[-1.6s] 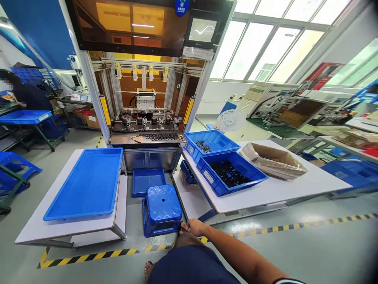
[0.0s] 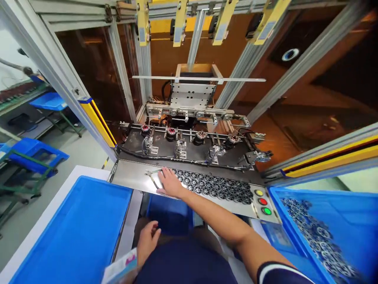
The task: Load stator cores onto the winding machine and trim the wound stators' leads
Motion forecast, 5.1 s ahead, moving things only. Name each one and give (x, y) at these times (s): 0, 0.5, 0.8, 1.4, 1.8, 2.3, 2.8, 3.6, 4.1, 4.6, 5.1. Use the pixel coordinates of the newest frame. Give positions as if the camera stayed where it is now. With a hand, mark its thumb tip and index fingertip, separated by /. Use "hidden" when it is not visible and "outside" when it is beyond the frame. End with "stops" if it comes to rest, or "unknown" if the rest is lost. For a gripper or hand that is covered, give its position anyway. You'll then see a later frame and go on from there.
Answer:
green-handled wire cutters: (152, 177) (152, 177) (152, 178) (134, 141) (137, 134) (139, 134) (139, 132) (168, 134) (169, 133) (166, 131) (201, 139)
left hand: (159, 228)/(157, 223) (129, 218)/(123, 215) (140, 202)/(135, 198) (152, 178)/(152, 178) (152, 177)/(150, 177) (152, 178)/(151, 177) (151, 178)/(150, 178) (151, 177)/(147, 175) stops
right hand: (158, 193)/(159, 174) (159, 193)/(156, 177) (155, 186)/(151, 179) (130, 142)/(129, 142) (131, 129)/(131, 131) (134, 132)/(135, 133) (135, 131)/(136, 132) (166, 133)/(165, 134) (166, 133)/(165, 133) (166, 130)/(167, 133) (201, 137)/(200, 139)

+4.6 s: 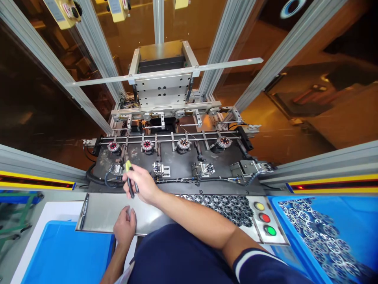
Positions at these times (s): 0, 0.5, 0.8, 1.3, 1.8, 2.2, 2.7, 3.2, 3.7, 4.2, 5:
green-handled wire cutters: (129, 170) (179, 161) (180, 160) (184, 178) (223, 158) (225, 156) (202, 197) (140, 211) (147, 213) stops
left hand: (131, 211)/(128, 207) (131, 209)/(127, 206) (132, 208)/(127, 206) (131, 209)/(127, 206) (132, 206)/(127, 204) (132, 206)/(127, 204) (137, 210)/(134, 209) (139, 222)/(144, 225) (96, 191)/(97, 189) (115, 156)/(116, 151) (117, 153)/(116, 149)
right hand: (127, 172)/(131, 172) (180, 160)/(179, 161) (182, 158)/(182, 160) (195, 181)/(185, 174) (229, 156)/(224, 157) (231, 155)/(226, 155) (210, 212)/(195, 191) (140, 230)/(140, 205) (150, 181)/(145, 174) (152, 153)/(148, 149) (149, 152)/(148, 150)

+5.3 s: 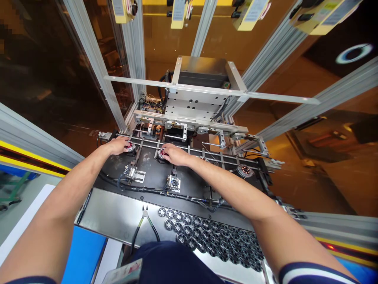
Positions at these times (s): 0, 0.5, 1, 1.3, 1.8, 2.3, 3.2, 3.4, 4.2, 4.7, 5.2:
red wound stator: (129, 146) (125, 149) (115, 215) stops
red wound stator: (163, 152) (164, 152) (148, 184) (128, 218) stops
copper wound stator: (202, 160) (202, 160) (202, 160) (202, 160) (202, 160) (203, 156) (228, 186) (222, 198) (120, 227) (110, 226) (110, 229)
copper wound stator: (245, 170) (245, 170) (245, 170) (245, 170) (245, 166) (244, 162) (244, 165) (244, 167) (228, 186) (125, 229) (126, 229)
left hand: (131, 150)/(130, 146) (128, 150)/(128, 150) (119, 217)/(119, 216) (118, 219)/(118, 216) (174, 171)/(174, 159) (199, 161)/(202, 157) (224, 195)/(228, 188) (214, 205)/(220, 198) (126, 230)/(112, 224) (115, 227)/(109, 223) (129, 245)/(119, 234)
right hand: (162, 157)/(163, 156) (161, 158)/(161, 154) (150, 192)/(144, 188) (128, 223)/(127, 223) (234, 174)/(224, 168) (243, 168)/(243, 164) (243, 170)/(243, 167) (247, 173)/(243, 171) (233, 195)/(228, 194) (128, 239)/(126, 235) (168, 240)/(166, 234)

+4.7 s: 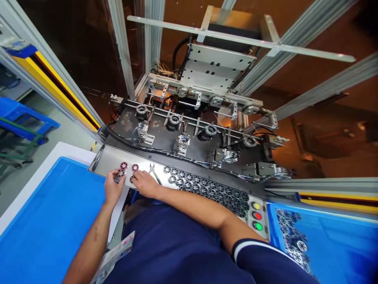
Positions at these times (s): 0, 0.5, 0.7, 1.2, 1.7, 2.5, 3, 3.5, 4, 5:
bare black stator core: (172, 179) (172, 182) (171, 181) (162, 179) (159, 175) (154, 185) (140, 107) stops
left hand: (125, 175)/(119, 172) (138, 183)/(131, 174) (149, 186)/(143, 177) (157, 177)/(160, 167) (159, 178)/(153, 170) (159, 193)/(161, 180) (139, 183)/(122, 164) (142, 173)/(128, 160) (143, 173)/(127, 160) (140, 177)/(122, 164)
right hand: (136, 184)/(134, 182) (170, 188)/(169, 184) (170, 186)/(169, 184) (162, 186)/(160, 173) (163, 180)/(159, 171) (163, 188)/(159, 196) (137, 108)/(139, 111) (138, 113)/(139, 111) (138, 112)/(141, 111) (147, 112)/(142, 109)

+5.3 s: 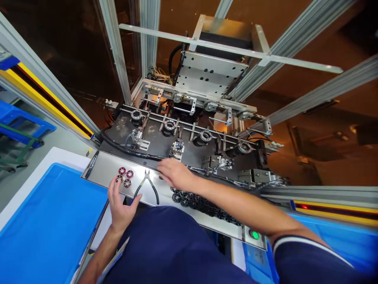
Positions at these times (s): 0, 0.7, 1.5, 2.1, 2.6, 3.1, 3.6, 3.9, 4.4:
bare black stator core: (162, 174) (154, 186) (157, 199) (171, 117) (168, 120) stops
left hand: (140, 192)/(120, 178) (149, 191)/(151, 183) (159, 204)/(159, 191) (154, 185)/(149, 175) (152, 182)/(147, 176) (151, 184)/(148, 178) (151, 183)/(148, 178) (158, 194)/(160, 189) (173, 205)/(178, 200)
right hand: (158, 171)/(155, 167) (154, 192)/(151, 184) (169, 207)/(166, 215) (172, 123)/(170, 129) (169, 123)/(168, 126) (166, 125)/(167, 124) (171, 123)/(168, 122) (181, 129)/(169, 126) (188, 124)/(178, 112)

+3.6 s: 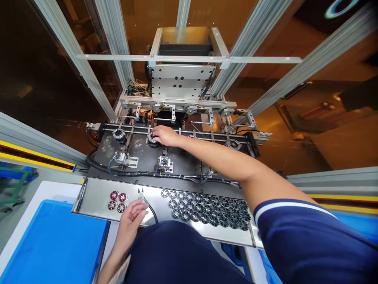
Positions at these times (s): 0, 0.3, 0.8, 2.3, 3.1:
bare black stator core: (176, 214) (176, 214) (174, 213) (177, 248) (193, 137)
left hand: (144, 210)/(142, 202) (155, 220)/(157, 212) (174, 225)/(178, 219) (172, 251)/(175, 230) (180, 229)/(189, 219)
right hand: (156, 138)/(153, 137) (167, 143)/(154, 141) (169, 140)/(158, 130) (188, 265)/(192, 278) (195, 139)/(194, 143)

